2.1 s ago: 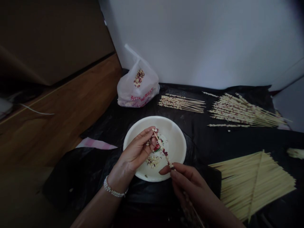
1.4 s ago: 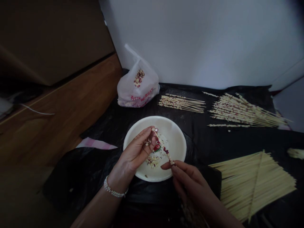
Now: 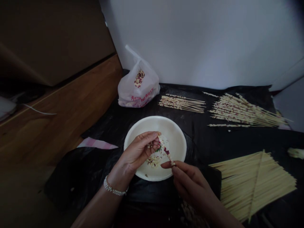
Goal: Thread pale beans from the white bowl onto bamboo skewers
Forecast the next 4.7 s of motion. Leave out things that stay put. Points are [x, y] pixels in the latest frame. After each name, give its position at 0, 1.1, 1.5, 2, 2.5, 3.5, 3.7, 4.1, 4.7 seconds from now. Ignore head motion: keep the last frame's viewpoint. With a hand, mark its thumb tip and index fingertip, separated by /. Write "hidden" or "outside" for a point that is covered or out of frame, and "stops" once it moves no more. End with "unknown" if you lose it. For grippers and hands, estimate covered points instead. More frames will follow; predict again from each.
handful of pale beans: [150, 146] [150, 141] [149, 140] [150, 141] [150, 142] [149, 144] [149, 144] [149, 145] [151, 147]
left hand: [158, 134]/[158, 134] [153, 133]/[154, 126] [151, 132]/[153, 126] [152, 131]/[155, 128] [154, 133]/[156, 128] [156, 131]/[156, 130] [156, 132]/[156, 131] [157, 133]/[158, 132] [160, 136]/[163, 136]

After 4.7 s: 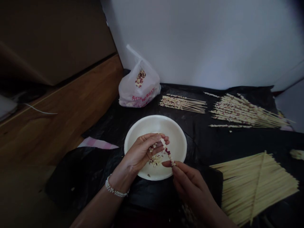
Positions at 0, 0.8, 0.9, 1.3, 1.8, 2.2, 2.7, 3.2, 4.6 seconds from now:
handful of pale beans: [152, 148] [150, 140] [150, 141] [153, 140] [151, 141] [153, 143] [153, 143] [146, 138] [152, 143]
left hand: [162, 136]/[164, 136] [153, 134]/[154, 127] [154, 133]/[155, 127] [155, 138]/[158, 128] [154, 133]/[155, 126] [155, 132]/[155, 128] [157, 134]/[155, 130] [158, 134]/[156, 130] [156, 130]/[158, 125]

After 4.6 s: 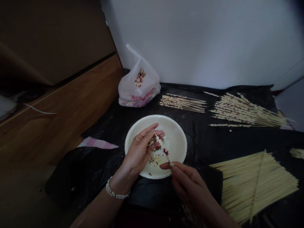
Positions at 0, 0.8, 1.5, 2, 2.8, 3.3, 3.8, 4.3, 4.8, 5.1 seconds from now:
handful of pale beans: [152, 142] [147, 138] [148, 139] [148, 139] [147, 139] [151, 141] [151, 142] [150, 135] [148, 138] [150, 139]
left hand: [156, 130]/[158, 124] [146, 128]/[151, 122] [144, 127]/[153, 123] [145, 127]/[153, 123] [144, 128]/[150, 123] [152, 135]/[155, 124] [152, 130]/[157, 128] [156, 136]/[155, 123] [149, 131]/[153, 123] [151, 132]/[153, 124]

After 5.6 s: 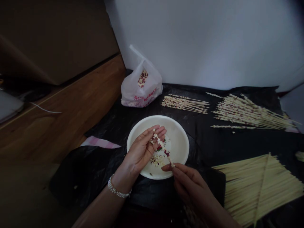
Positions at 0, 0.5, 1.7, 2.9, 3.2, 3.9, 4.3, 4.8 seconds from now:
left hand: [156, 131]/[159, 126] [159, 132]/[160, 127] [159, 133]/[160, 128] [160, 132]/[163, 131] [161, 134]/[165, 133] [160, 136]/[161, 127] [158, 132]/[158, 125] [159, 133]/[159, 126]

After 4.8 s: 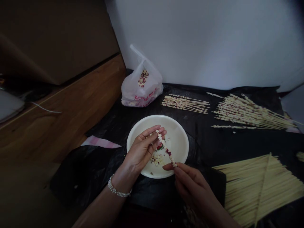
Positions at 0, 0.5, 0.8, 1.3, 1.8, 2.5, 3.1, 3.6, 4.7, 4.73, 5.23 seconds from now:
left hand: [159, 133]/[159, 125] [159, 133]/[159, 127] [159, 133]/[159, 128] [157, 131]/[159, 124] [155, 133]/[157, 124] [158, 132]/[159, 125] [158, 132]/[161, 127] [158, 132]/[162, 127] [156, 130]/[160, 128] [157, 130]/[160, 128] [160, 131]/[163, 131]

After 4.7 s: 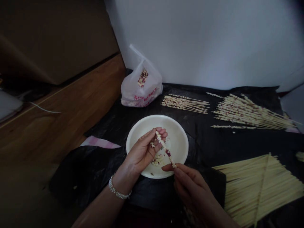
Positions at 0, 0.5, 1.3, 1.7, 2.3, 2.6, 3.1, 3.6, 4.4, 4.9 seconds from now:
bamboo skewer threaded with beans: [173, 165] [174, 165] [175, 173] [174, 172] [198, 110] [192, 100] [187, 97] stops
black plastic sheet: [162, 194] [162, 194] [162, 194] [162, 194] [162, 194] [162, 194] [162, 194] [162, 194] [162, 194] [158, 208]
left hand: [156, 130]/[160, 128] [159, 132]/[163, 131] [152, 127]/[155, 125] [151, 127]/[154, 126] [156, 132]/[161, 128] [158, 134]/[161, 128] [159, 134]/[161, 130] [158, 136]/[161, 130] [158, 136]/[164, 129] [169, 148]/[172, 150]
right hand: [174, 166]/[163, 170] [173, 167]/[162, 169] [181, 183]/[166, 189] [178, 185]/[163, 188] [200, 113]/[193, 116] [190, 104]/[190, 101] [188, 99]/[188, 95] [197, 103]/[197, 99] [222, 159]/[213, 157] outside

